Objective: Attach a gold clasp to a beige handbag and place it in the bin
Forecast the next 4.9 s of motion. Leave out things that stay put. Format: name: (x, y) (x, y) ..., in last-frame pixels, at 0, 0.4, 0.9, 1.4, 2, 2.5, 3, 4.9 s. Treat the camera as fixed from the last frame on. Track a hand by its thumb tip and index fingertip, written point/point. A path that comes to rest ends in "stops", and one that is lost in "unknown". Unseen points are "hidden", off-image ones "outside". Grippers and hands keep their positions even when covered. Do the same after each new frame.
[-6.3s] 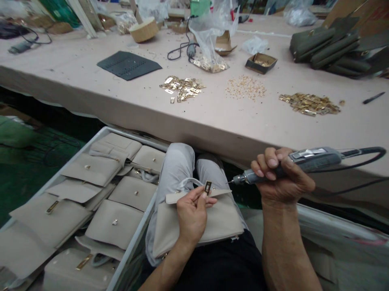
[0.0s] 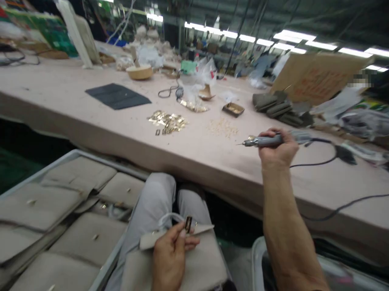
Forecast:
grey electric screwdriver: (275, 141) (241, 217) (225, 235) (214, 240) (200, 246) (182, 239) (198, 227) (268, 227)
beige handbag: (176, 263) (168, 278) (165, 285) (162, 285) (155, 289) outside (164, 290) (171, 290)
gold clasp: (188, 224) (186, 229) (185, 231) (184, 233) (180, 236) (182, 235) (184, 235) (178, 232)
left hand: (189, 227)/(190, 226) (184, 234)/(187, 228) (183, 236)/(187, 229) (183, 237)/(188, 232) (180, 241)/(190, 236) (178, 239)/(184, 249) (183, 239)/(189, 233) (180, 236)/(179, 230)
right hand: (277, 133)/(282, 136) (228, 207)/(233, 208) (204, 227)/(209, 224) unknown

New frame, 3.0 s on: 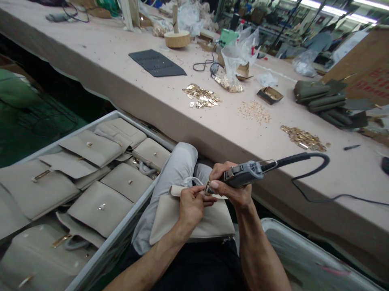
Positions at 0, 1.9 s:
grey electric screwdriver: (238, 175) (297, 194)
left hand: (208, 191)/(212, 189) (207, 188)/(205, 185)
right hand: (211, 185)/(216, 184) (307, 194)/(295, 187)

